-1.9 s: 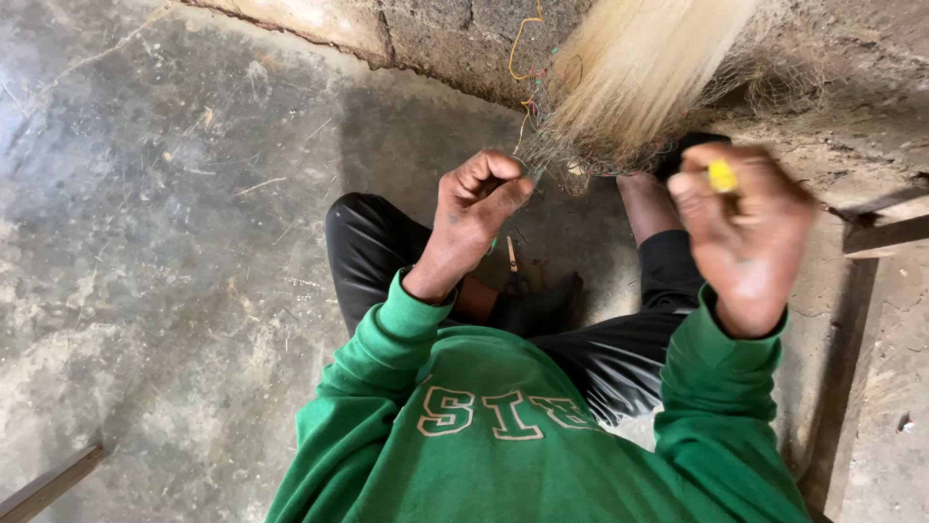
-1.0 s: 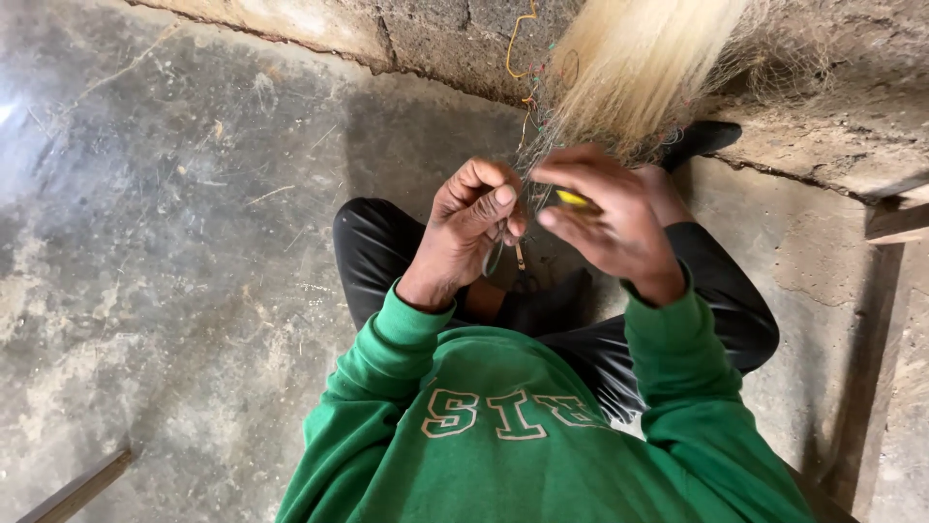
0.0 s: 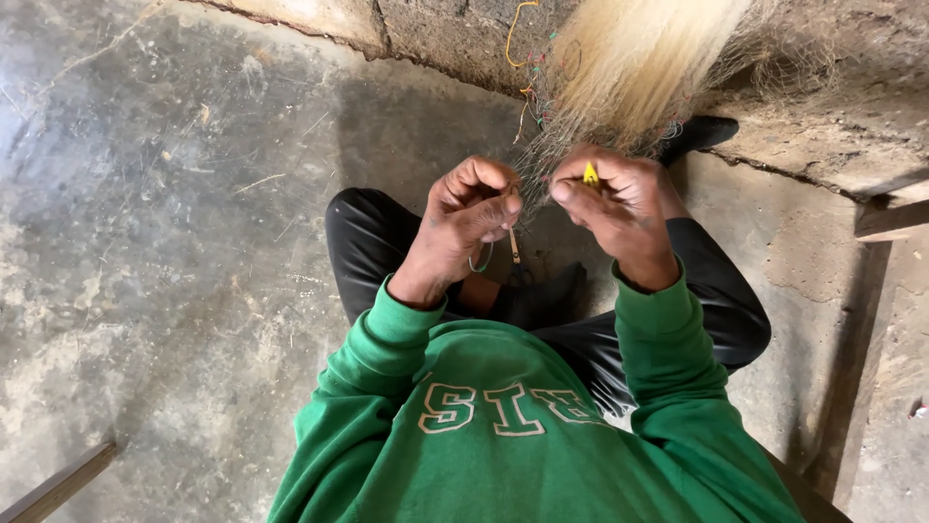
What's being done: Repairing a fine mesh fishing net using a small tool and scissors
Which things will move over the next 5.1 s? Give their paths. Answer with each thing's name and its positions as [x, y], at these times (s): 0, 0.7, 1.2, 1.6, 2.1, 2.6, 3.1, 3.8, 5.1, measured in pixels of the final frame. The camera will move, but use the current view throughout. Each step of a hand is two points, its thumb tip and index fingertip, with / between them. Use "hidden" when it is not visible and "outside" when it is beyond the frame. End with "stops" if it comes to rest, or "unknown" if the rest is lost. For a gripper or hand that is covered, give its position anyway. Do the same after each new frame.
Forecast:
yellow netting needle: [591, 177] [563, 190] [556, 204] [569, 207] [678, 213] [872, 189] [700, 323] hidden [662, 132]
left hand: [519, 202]/[501, 187] [535, 212]/[509, 196] [539, 214]/[512, 198] [540, 217]/[517, 202] [522, 201]/[505, 191] [499, 202]/[490, 204] [561, 212]/[506, 217] [506, 158]/[510, 209] [533, 213]/[498, 219]
right hand: [550, 185]/[551, 189] [561, 189]/[544, 178] [544, 204]/[545, 201] [547, 213]/[552, 198] [722, 220]/[692, 201] [867, 200]/[835, 191] [668, 327]/[659, 310] [556, 184]/[534, 147] [607, 129]/[662, 138]

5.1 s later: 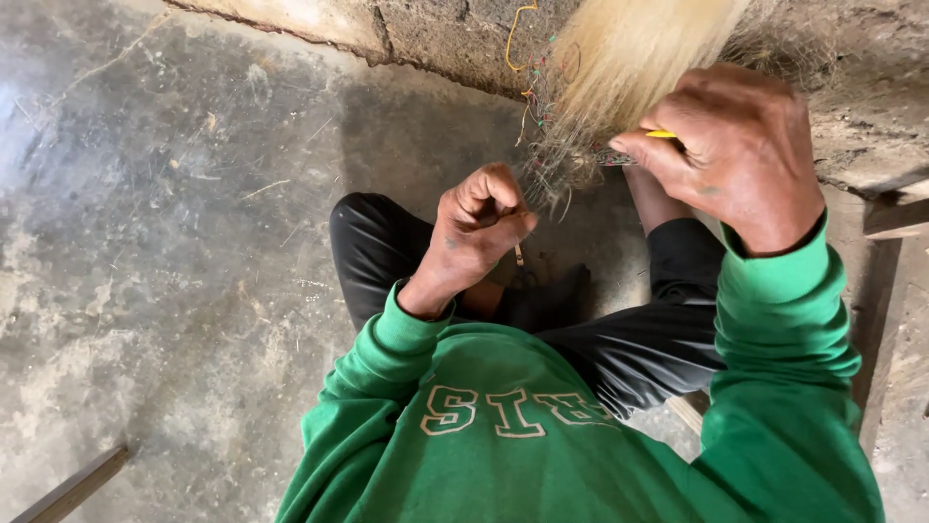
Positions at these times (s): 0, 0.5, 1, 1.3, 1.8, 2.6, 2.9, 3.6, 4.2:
yellow netting needle: [663, 135] [689, 128] [560, 270] [559, 199] [555, 200] [620, 235] [652, 252] [601, 210] [601, 224]
left hand: [536, 217]/[501, 224] [530, 214]/[498, 221] [528, 201]/[518, 220] [505, 196]/[512, 214] [512, 180]/[536, 222] [532, 199]/[509, 198] [533, 200]/[507, 204] [518, 201]/[502, 197] [489, 181]/[489, 168]
right hand: [609, 132]/[664, 140] [624, 106]/[685, 135] [551, 286]/[513, 254] [554, 195]/[547, 185] [539, 201]/[550, 181] [581, 229]/[582, 216] [604, 251]/[596, 236] [559, 223]/[553, 218] [546, 227]/[551, 225]

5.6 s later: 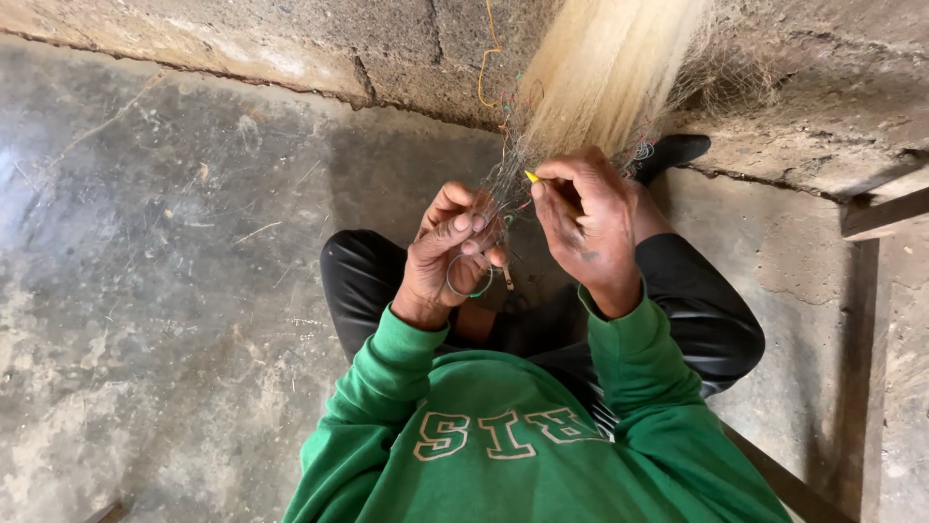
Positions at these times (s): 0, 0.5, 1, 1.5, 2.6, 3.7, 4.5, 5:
yellow netting needle: [536, 179] [543, 170] [595, 167] [622, 194] [597, 186] [522, 174] [636, 232] [478, 280]
cream fine mesh fishing net: [598, 87] [602, 88] [606, 86] [604, 87] [607, 91] [588, 85] [553, 110] [585, 101]
left hand: [468, 219]/[468, 200] [483, 216]/[478, 205] [479, 216]/[478, 203] [471, 217]/[456, 165] [465, 219]/[435, 152] [475, 223]/[448, 157] [458, 222]/[426, 156] [523, 233]/[493, 155]
right hand: [538, 176]/[537, 171] [547, 166]/[543, 159] [544, 158]/[550, 136] [587, 168]/[586, 176] [559, 156]/[562, 158] [522, 177]/[544, 167] [633, 247]/[619, 225] [468, 289]/[454, 261]

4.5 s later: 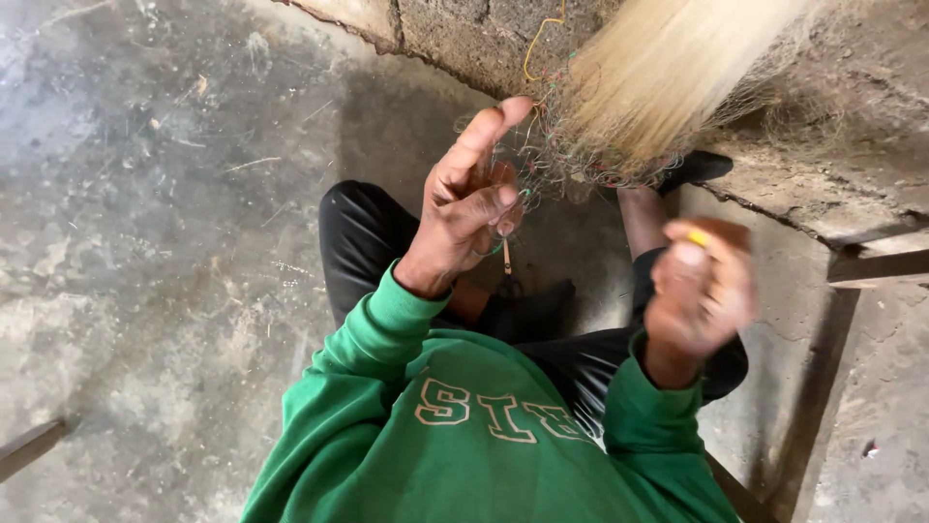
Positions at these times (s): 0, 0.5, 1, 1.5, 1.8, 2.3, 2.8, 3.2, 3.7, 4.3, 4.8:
yellow netting needle: [698, 238] [534, 258] [571, 170] [583, 182] [600, 359] [556, 343] [526, 343] [501, 389] [571, 156] [557, 153] [822, 253]
cream fine mesh fishing net: [653, 90] [671, 90] [673, 89] [682, 74] [671, 83] [654, 103] [670, 106] [673, 98] [685, 88] [682, 74] [658, 99]
left hand: [514, 192]/[499, 113] [571, 217]/[555, 128] [539, 196]/[547, 124] [563, 167]/[584, 142] [521, 160]/[538, 120] [475, 152]/[514, 119] [478, 165]/[519, 134] [546, 180]/[557, 129] [489, 132]/[568, 138] [512, 113]/[557, 177] [521, 159]/[533, 132]
right hand: [696, 253]/[676, 227] [524, 265]/[510, 233] [579, 179]/[582, 172] [563, 176]/[567, 167] [597, 385]/[603, 380] [554, 349]/[541, 338] [528, 350]/[512, 340] [462, 434]/[470, 430] [580, 159]/[568, 121] [561, 148]/[556, 142] [911, 281]/[907, 249]

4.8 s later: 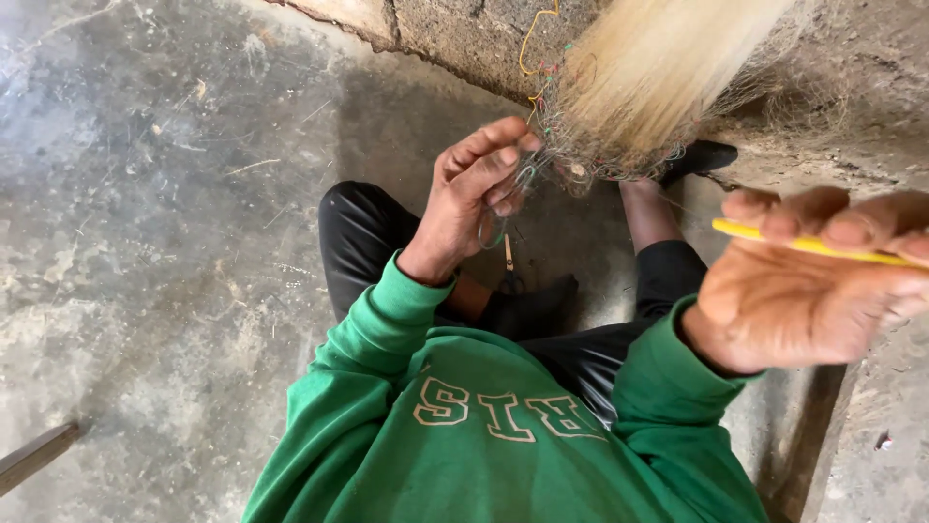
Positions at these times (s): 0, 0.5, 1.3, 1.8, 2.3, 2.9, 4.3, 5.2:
yellow netting needle: [820, 247] [659, 371] [550, 201] [765, 229] [672, 462] [547, 174] [615, 162] [609, 218]
cream fine mesh fishing net: [650, 90] [655, 97] [665, 94] [665, 95] [669, 95] [672, 96] [660, 87] [676, 90]
left hand: [513, 156]/[524, 127] [511, 163]/[515, 132] [503, 179]/[513, 141] [498, 189]/[501, 142] [554, 214]/[531, 198] [497, 148]/[514, 188] [501, 194]/[486, 190] [520, 181]/[516, 188]
right hand: [913, 274]/[907, 242] [675, 411]/[632, 380] [549, 199]/[546, 196] [818, 257]/[770, 221] [673, 444]/[655, 415] [555, 176]/[544, 142] [586, 158]/[641, 172] [628, 211]/[590, 227]

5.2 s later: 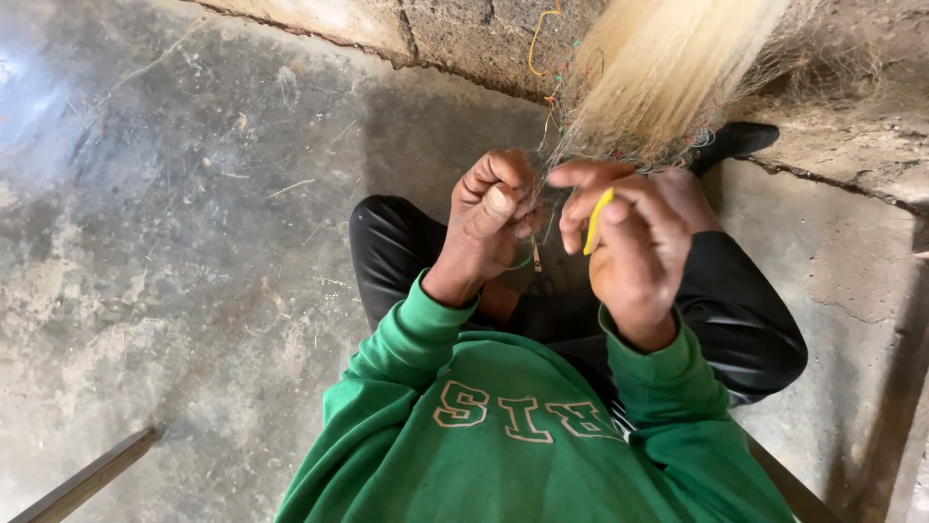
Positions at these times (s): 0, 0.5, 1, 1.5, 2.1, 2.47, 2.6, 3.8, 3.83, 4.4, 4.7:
yellow netting needle: [597, 221] [549, 195] [539, 200] [538, 268] [750, 381] [829, 309] [801, 273] [610, 206] stops
left hand: [509, 190]/[512, 196] [509, 208]/[497, 196] [507, 184]/[510, 201] [534, 183]/[524, 190] [507, 188]/[494, 182] [494, 195]/[485, 183] [492, 195]/[487, 178] [506, 198]/[503, 179] [509, 199]/[506, 181] [525, 198]/[511, 173] [511, 192]/[506, 175]
right hand: [613, 214]/[581, 230] [558, 193]/[564, 188] [534, 198]/[544, 191] [534, 311]/[523, 309] [830, 425]/[811, 411] [922, 338]/[910, 310] [861, 281]/[833, 262] [565, 208]/[569, 220] stops

